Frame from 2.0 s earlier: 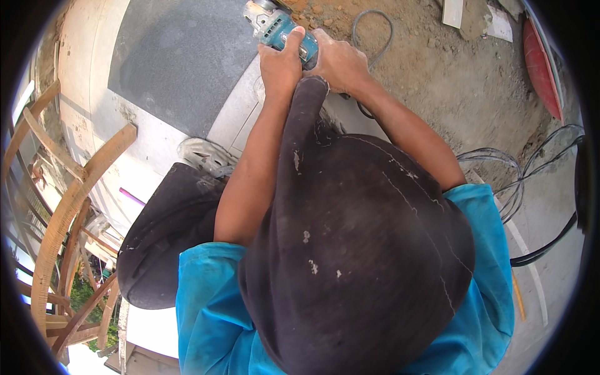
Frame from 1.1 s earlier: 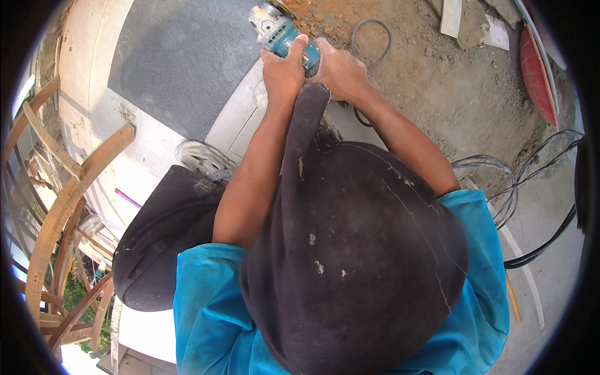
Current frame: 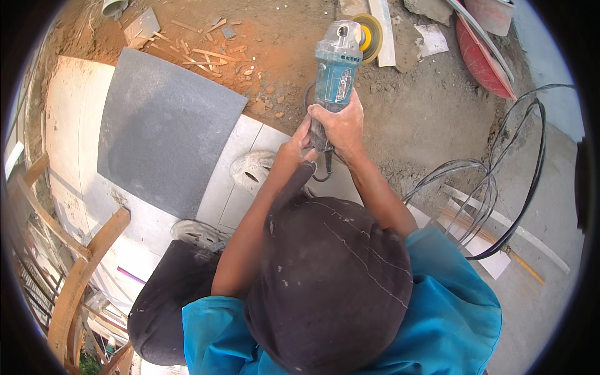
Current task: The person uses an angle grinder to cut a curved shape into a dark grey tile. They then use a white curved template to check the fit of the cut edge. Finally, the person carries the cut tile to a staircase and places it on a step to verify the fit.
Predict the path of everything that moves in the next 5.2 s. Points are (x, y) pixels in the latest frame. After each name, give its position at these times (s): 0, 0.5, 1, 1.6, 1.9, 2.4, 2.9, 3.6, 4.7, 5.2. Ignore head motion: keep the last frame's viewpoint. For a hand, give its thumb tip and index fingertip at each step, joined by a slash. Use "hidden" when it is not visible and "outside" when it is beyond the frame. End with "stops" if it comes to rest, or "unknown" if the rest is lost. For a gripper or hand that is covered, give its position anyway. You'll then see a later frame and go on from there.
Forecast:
teal angle grinder with yellow disc: (337, 78) (426, 90) (426, 95) (429, 91) (423, 102) stops
long white tile strip: (382, 23) (382, 23) (382, 23) (382, 23) outside (312, 11) (191, 95) (199, 94) (205, 98) (205, 97)
left hand: (316, 152)/(303, 113) (294, 138)/(288, 117) (286, 137)/(282, 120) (285, 137)/(281, 122) (283, 131)/(280, 117) (172, 89)/(165, 88) (130, 53)/(105, 75) (133, 52)/(114, 71) stops
right hand: (313, 106)/(328, 90) (404, 98)/(428, 108) (405, 95)/(430, 111) (401, 86)/(427, 91) (358, 10)/(390, 5) (322, 58)/(344, 45) (238, 130)/(243, 105) (240, 128)/(247, 98) (247, 129)/(252, 100) (248, 129)/(252, 101)

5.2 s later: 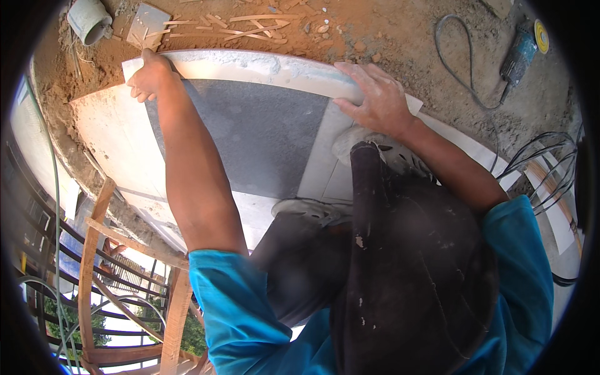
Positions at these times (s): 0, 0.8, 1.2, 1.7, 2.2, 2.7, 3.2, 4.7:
long white tile strip: (272, 69) (254, 69) (252, 68) (261, 69) (263, 69) (245, 68) (244, 70) hidden
dark grey square tile: (246, 128) (246, 128) (246, 128) (246, 128) (246, 128) (246, 128) (246, 128) (222, 120)
left hand: (149, 51)/(141, 80) (150, 52)/(139, 82) (150, 51)/(141, 80) (147, 52)/(133, 81) (145, 55)/(130, 82) (145, 53)/(133, 81) (135, 68)/(132, 85) (259, 180)/(256, 191)
right hand: (342, 100)/(340, 64) (345, 100)/(341, 65) (345, 100)/(342, 64) (343, 101)/(341, 64) (321, 89)/(314, 60) (281, 62)/(260, 51) (357, 110)/(354, 63) (326, 62)/(328, 37)

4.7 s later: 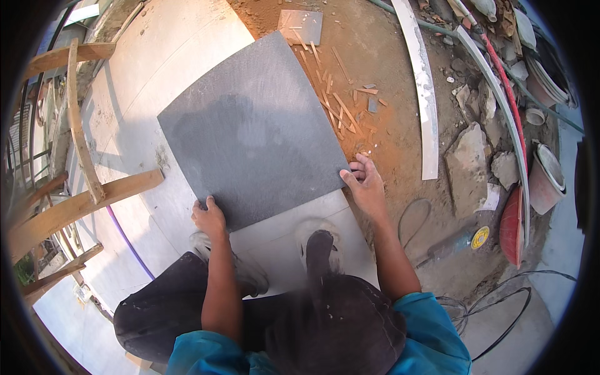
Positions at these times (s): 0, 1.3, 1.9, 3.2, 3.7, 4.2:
dark grey square tile: (251, 133) (208, 184) hidden outside outside outside
left hand: (208, 197)/(193, 202) (178, 261)/(205, 271) outside outside outside outside
right hand: (346, 171)/(357, 159) (527, 295)/(493, 184) unknown

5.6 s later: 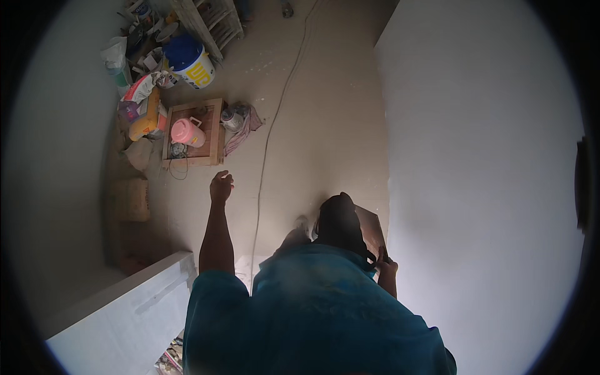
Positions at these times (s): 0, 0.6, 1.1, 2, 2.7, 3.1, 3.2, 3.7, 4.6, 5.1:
dark grey square tile: (369, 232) (384, 114) (376, 69) outside outside outside outside outside outside outside
left hand: (231, 184)/(229, 181) (243, 132)/(243, 135) (282, 3)/(280, 5) outside outside outside outside outside outside outside
right hand: (380, 260)/(381, 252) (392, 124)/(394, 135) (382, 76)/(385, 84) outside outside outside outside outside outside outside

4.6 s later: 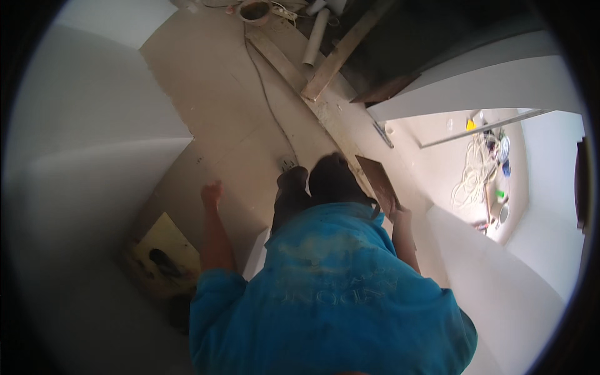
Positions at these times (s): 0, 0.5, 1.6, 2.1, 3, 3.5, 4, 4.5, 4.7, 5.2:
dark grey square tile: (379, 186) (352, 153) (352, 77) (371, 51) hidden hidden (435, 13) outside outside outside
left hand: (218, 183)/(218, 187) (200, 149)/(198, 148) outside outside outside outside outside outside outside outside
right hand: (404, 206)/(399, 200) (359, 167)/(361, 172) (342, 87)/(338, 94) (359, 59)/(359, 59) (423, 25)/(421, 28) (441, 24)/(440, 27) (437, 14)/(437, 18) outside outside outside

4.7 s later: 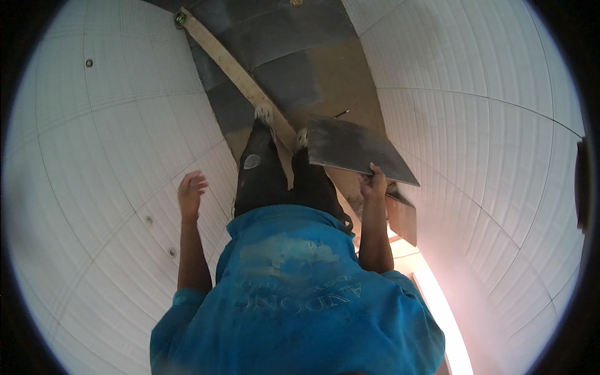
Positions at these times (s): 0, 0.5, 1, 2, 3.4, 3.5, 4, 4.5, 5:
dark grey square tile: (356, 150) (324, 111) (295, 97) (330, 71) (335, 67) (336, 66) (336, 67) (331, 68) (328, 69)
left hand: (197, 174)/(202, 172) (275, 92)/(283, 103) (275, 101)/(269, 98) (304, 73)/(299, 73) (312, 68)/(309, 66) (312, 67)/(309, 65) (308, 65)/(306, 64) stops
right hand: (371, 166)/(371, 162) (344, 142)/(350, 140) (314, 139)/(303, 143) (341, 101)/(338, 104) (348, 94)/(342, 96) stops

